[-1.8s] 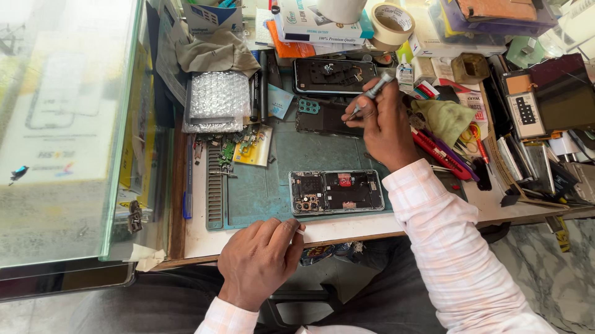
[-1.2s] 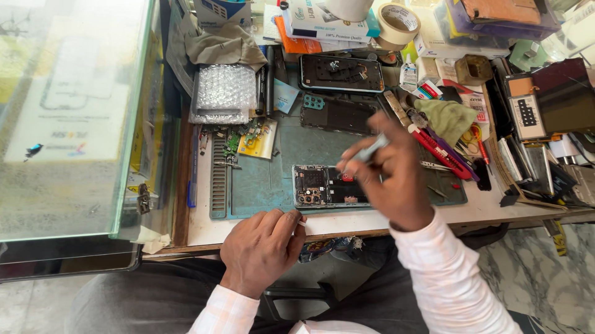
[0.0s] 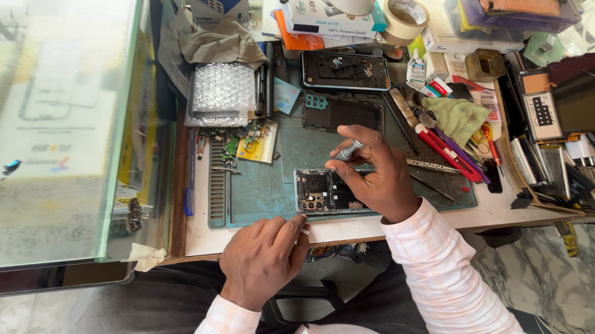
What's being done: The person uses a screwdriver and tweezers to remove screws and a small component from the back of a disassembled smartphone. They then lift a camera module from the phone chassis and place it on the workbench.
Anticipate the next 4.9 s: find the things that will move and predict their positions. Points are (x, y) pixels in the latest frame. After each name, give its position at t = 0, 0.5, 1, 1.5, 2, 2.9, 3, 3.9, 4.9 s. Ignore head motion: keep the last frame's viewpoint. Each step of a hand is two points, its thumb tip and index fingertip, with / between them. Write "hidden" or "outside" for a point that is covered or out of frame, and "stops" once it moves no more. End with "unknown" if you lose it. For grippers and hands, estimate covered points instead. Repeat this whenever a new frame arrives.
grey precision screwdriver: (345, 154) (344, 153) (336, 146) (338, 146) (343, 145) stops
right hand: (330, 165)/(344, 125) (336, 161)/(337, 129) (332, 153)/(330, 118) (340, 153)/(333, 117) (335, 153)/(338, 117) (351, 153)/(340, 116) (346, 153)/(341, 117) (351, 153)/(339, 121) (355, 153)/(343, 119)

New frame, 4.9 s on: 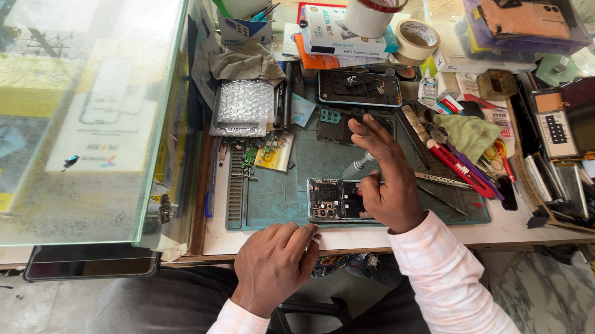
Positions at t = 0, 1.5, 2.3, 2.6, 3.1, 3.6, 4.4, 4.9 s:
grey precision screwdriver: (357, 165) (396, 107) (395, 115) (343, 157) (333, 158) (332, 164) (331, 159) (331, 159)
right hand: (369, 169)/(357, 137) (381, 114)/(389, 100) (381, 116)/(388, 104) (332, 167)/(339, 127) (322, 169)/(326, 134) (316, 177)/(324, 141) (338, 170)/(321, 134) (341, 168)/(322, 133)

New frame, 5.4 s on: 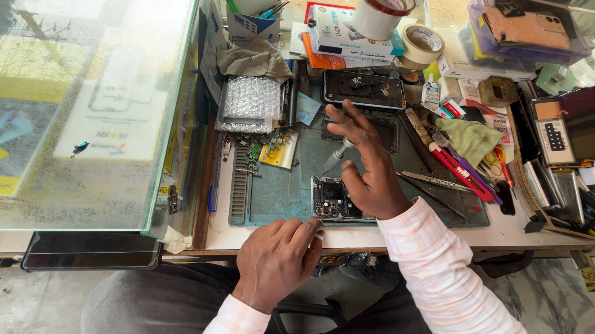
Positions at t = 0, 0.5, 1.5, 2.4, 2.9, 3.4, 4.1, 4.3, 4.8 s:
grey precision screwdriver: (337, 155) (337, 156) (338, 157) (339, 153) (341, 156) (352, 146) (406, 116) (403, 117) (390, 145)
right hand: (347, 163)/(329, 129) (346, 166)/(329, 129) (349, 163)/(333, 129) (338, 161)/(332, 125) (332, 164)/(338, 126) (345, 156)/(365, 107) (404, 106)/(412, 106) (404, 106)/(410, 107) (374, 149)/(401, 119)

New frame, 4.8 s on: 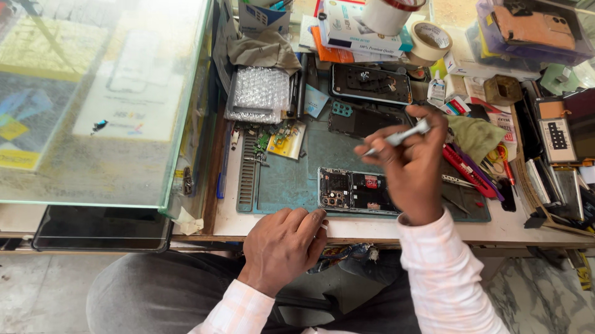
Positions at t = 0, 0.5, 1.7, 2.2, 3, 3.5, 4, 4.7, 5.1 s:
grey precision screwdriver: (395, 139) (360, 189) (365, 194) (363, 195) (358, 199) (357, 189) (357, 186) stops
right hand: (380, 143)/(406, 114) (341, 199)/(365, 161) (342, 202)/(370, 166) (347, 200)/(365, 169) (345, 203)/(350, 177) (358, 191)/(360, 166) (352, 189)/(358, 162) (356, 188)/(358, 157) (349, 191)/(362, 158)

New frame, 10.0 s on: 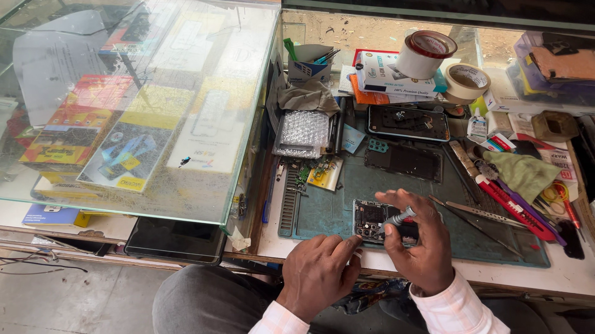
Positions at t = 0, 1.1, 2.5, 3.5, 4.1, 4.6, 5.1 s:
right hand: (387, 225)/(402, 190) (382, 225)/(400, 191) (378, 231)/(400, 197) (381, 235)/(397, 193) (395, 234)/(415, 190) (391, 233)/(413, 187) (388, 232)/(407, 188)

